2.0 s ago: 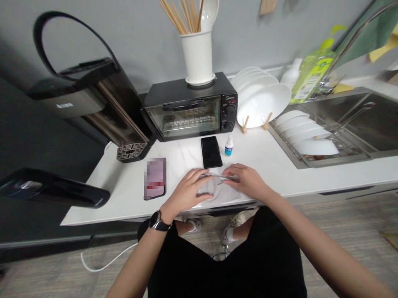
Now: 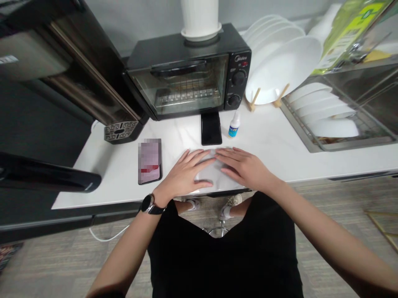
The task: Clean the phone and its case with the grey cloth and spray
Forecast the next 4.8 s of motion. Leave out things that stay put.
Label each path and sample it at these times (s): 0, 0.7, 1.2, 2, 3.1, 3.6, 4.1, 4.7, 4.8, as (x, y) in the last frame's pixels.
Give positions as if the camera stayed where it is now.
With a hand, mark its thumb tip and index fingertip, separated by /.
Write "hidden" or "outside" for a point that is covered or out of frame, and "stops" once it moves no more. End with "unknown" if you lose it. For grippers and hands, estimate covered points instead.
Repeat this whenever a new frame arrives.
small white and blue spray bottle: (234, 126) (234, 126) (235, 126) (269, 184) (235, 152) (232, 153) (231, 166) (230, 190) (235, 177)
left hand: (212, 187)/(216, 160) (207, 188)/(212, 160) (218, 156)/(218, 135) (200, 178)/(200, 182) (189, 161)/(191, 171) (189, 162)/(193, 170) (205, 175)/(204, 174) (232, 198)/(229, 195) (233, 201)/(227, 175)
right hand: (222, 170)/(212, 156) (230, 170)/(224, 158) (228, 131)/(227, 126) (266, 178)/(252, 156) (235, 155)/(216, 150) (232, 157)/(215, 154) (231, 172)/(214, 164) (233, 195)/(210, 194) (232, 193)/(215, 185)

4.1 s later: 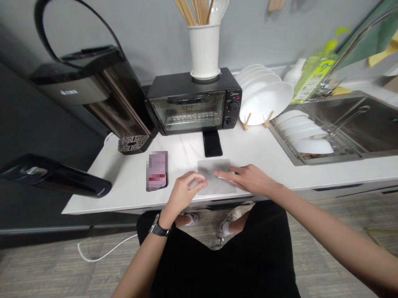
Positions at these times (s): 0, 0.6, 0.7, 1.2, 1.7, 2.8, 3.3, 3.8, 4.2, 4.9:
small white and blue spray bottle: (229, 174) (228, 194) (232, 183) (250, 135) stops
black smartphone: (212, 143) (212, 143) (212, 143) (212, 143) (212, 140) (216, 149) (218, 149) (218, 150) (212, 140) (215, 139)
left hand: (207, 181)/(205, 180) (230, 200)/(227, 198) (230, 203)/(225, 181) (213, 191)/(215, 177) (224, 155)/(223, 142) (212, 158)/(214, 137) (212, 160)/(213, 138) (213, 159)/(214, 137) (210, 153)/(206, 129) (213, 154)/(205, 127)
right hand: (228, 179)/(214, 172) (231, 199)/(211, 198) (230, 197)/(215, 189) (241, 142)/(254, 120) (261, 150)/(267, 143) (224, 132)/(218, 134) (225, 131)/(216, 138) unknown

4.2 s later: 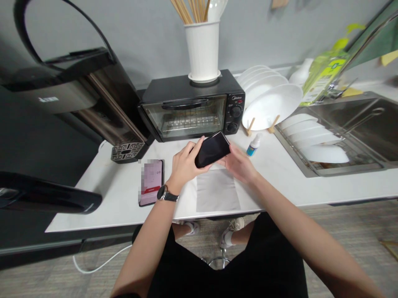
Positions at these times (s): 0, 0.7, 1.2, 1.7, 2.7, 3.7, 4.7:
grey cleaning cloth: (217, 191) (217, 191) (217, 191) (217, 191) (217, 191) (217, 191) (229, 168)
black smartphone: (212, 150) (214, 150) (211, 152) (212, 155) (194, 137) (209, 158) (209, 158)
grey phone case with black rim: hidden hidden hidden (214, 164) (210, 159) (212, 171) (216, 187)
left hand: (210, 164)/(205, 138) (213, 165)/(204, 136) (211, 168)/(203, 137) (211, 170)/(203, 137) (194, 149)/(188, 125) (207, 192)/(197, 164) (215, 203)/(207, 174)
right hand: (229, 143)/(217, 142) (233, 144)/(221, 142) (228, 147)/(219, 145) (224, 147)/(219, 147) (237, 148)/(229, 148) (229, 156)/(227, 151) (230, 185)/(229, 180)

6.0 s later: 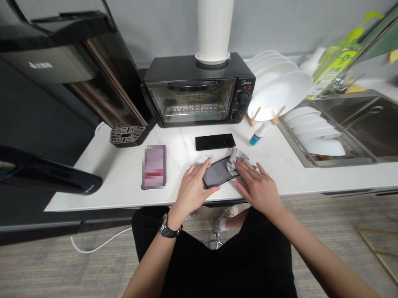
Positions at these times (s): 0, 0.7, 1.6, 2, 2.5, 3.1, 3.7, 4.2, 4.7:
grey cleaning cloth: (236, 161) (217, 177) (214, 173) (233, 173) (235, 158) (215, 179) (236, 164) (215, 174) (238, 171)
left hand: (218, 187)/(213, 157) (216, 187)/(211, 159) (210, 184)/(210, 158) (217, 190)/(211, 158) (218, 187)/(214, 157) (211, 188)/(209, 160) (217, 190)/(215, 160) (210, 187)/(210, 161) (217, 191)/(213, 160)
right hand: (234, 181)/(235, 164) (218, 198)/(213, 186) (198, 199)/(203, 178) (229, 193)/(225, 180) (224, 176)/(230, 160) (209, 201)/(206, 186) (237, 179)/(236, 166) (199, 200)/(204, 181) (236, 189)/(233, 178)

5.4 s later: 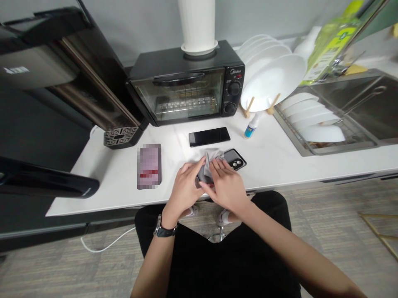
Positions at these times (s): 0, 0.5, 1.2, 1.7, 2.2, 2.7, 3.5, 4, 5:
grey cleaning cloth: (212, 162) (222, 167) (211, 162) (218, 169) (228, 155) (210, 174) (211, 166) (218, 170) (204, 175)
grey phone case with black rim: (225, 163) (216, 170) (224, 163) (221, 168) (216, 170) (226, 167) (225, 165) (223, 169) (222, 168)
left hand: (207, 182)/(207, 156) (213, 186)/(206, 156) (208, 183)/(206, 155) (212, 187)/(207, 157) (213, 187)/(210, 158) (210, 186)/(208, 160) (209, 184)/(209, 160) (214, 189)/(209, 162) (210, 187)/(206, 160)
right hand: (199, 182)/(207, 163) (224, 187)/(220, 175) (196, 186)/(209, 164) (222, 191)/(218, 179) (218, 177)/(226, 159) (206, 203)/(207, 184) (197, 190)/(210, 166) (222, 194)/(219, 179) (198, 200)/(200, 181)

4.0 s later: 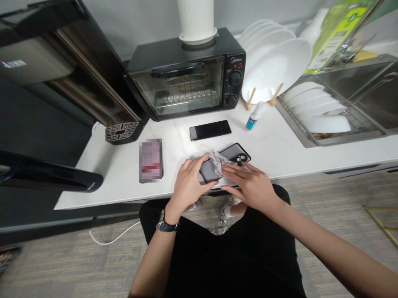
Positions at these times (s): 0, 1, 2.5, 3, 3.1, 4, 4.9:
grey cleaning cloth: (219, 163) (205, 167) (223, 152) (219, 167) (231, 159) (208, 168) (209, 166)
grey phone case with black rim: (225, 161) (224, 161) (217, 166) (223, 164) (220, 165) (227, 162) (226, 159)
right hand: (223, 186)/(221, 172) (200, 192)/(201, 174) (207, 183)/(218, 157) (225, 187)/(220, 175) (236, 178)/(231, 168) (211, 194)/(208, 179) (211, 193)/(210, 173)

